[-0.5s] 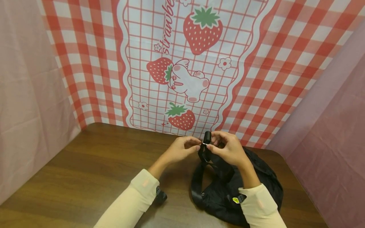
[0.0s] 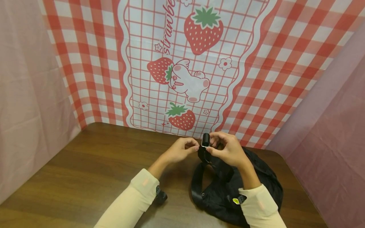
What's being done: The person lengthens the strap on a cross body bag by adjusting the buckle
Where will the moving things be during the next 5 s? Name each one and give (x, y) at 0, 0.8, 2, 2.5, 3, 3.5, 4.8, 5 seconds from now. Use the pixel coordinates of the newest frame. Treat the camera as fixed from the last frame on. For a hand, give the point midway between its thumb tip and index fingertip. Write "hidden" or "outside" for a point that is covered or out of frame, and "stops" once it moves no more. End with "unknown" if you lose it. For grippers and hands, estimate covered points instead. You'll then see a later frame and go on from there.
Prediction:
left hand: (202, 147) (202, 142) (205, 141) (202, 137) (200, 135) (199, 135) (194, 130) (194, 131)
right hand: (211, 143) (209, 146) (208, 143) (208, 151) (209, 150) (212, 150) (223, 152) (224, 151)

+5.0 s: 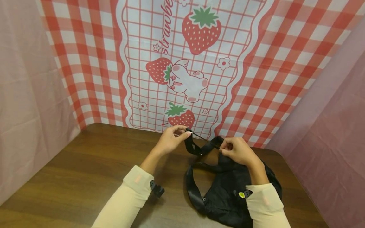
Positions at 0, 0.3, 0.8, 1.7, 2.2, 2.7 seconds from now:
left hand: (193, 131) (193, 132) (193, 133) (192, 136) (191, 141) (180, 146)
right hand: (223, 150) (225, 150) (229, 149) (230, 148) (228, 146) (208, 151)

